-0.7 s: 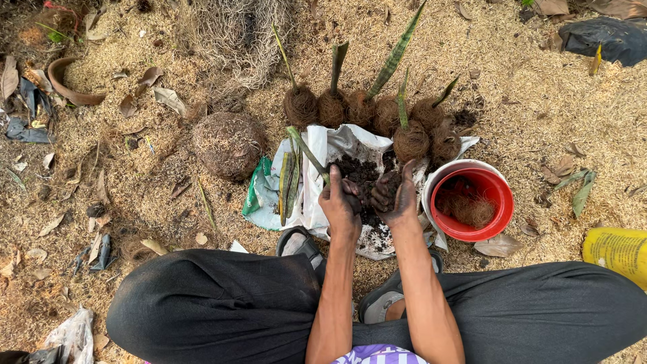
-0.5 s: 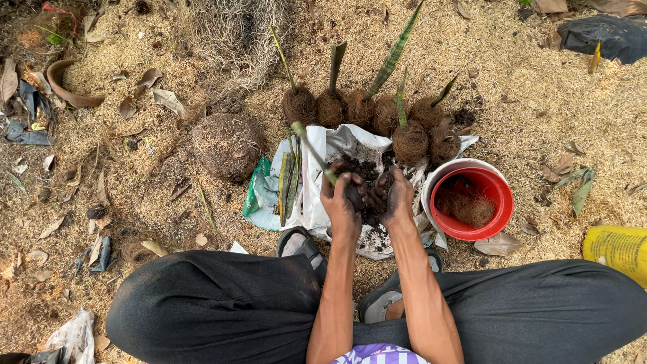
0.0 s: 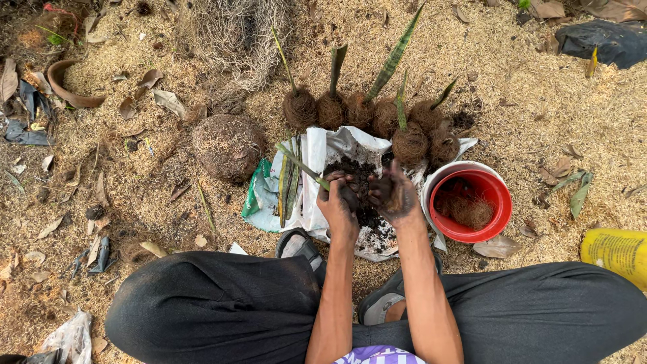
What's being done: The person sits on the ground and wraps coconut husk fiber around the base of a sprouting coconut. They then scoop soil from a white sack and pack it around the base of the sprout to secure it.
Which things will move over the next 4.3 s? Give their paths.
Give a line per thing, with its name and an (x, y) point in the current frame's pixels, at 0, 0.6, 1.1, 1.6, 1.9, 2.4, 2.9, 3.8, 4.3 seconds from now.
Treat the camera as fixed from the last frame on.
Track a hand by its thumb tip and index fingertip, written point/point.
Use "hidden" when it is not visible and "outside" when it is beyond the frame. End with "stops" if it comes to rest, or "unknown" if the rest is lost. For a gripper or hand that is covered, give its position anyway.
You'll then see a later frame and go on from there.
green plant cutting with soil-packed base: (320, 181) (323, 173) (325, 167) (337, 169) (333, 166) (341, 159) (347, 160) (330, 164) (322, 165)
dark clump of soil: (383, 190) (389, 187) (376, 174) (392, 187) (391, 175) (381, 168) (367, 179) hidden hidden
left hand: (338, 178)/(340, 175) (327, 175)/(346, 170) (335, 175)/(343, 167) (351, 178)/(356, 170) (344, 171)/(359, 174) (334, 175)/(346, 167) (349, 173)/(359, 164) (351, 179)/(345, 169) (339, 177)/(338, 170)
right hand: (391, 164)/(384, 175) (408, 162)/(393, 176) (385, 164)/(376, 162) (419, 161)/(404, 182) (419, 159)/(400, 172) (377, 182)/(385, 159) (375, 187)/(372, 170) (373, 192)/(373, 189) (381, 193)/(381, 188)

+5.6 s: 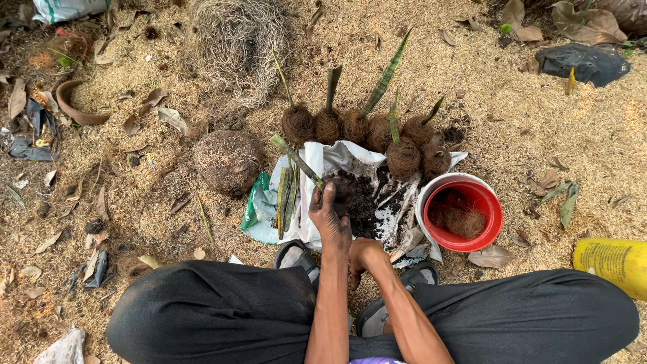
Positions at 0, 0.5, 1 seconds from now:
right hand: (351, 270)/(356, 266) (352, 268)/(357, 264) (354, 266)/(353, 251)

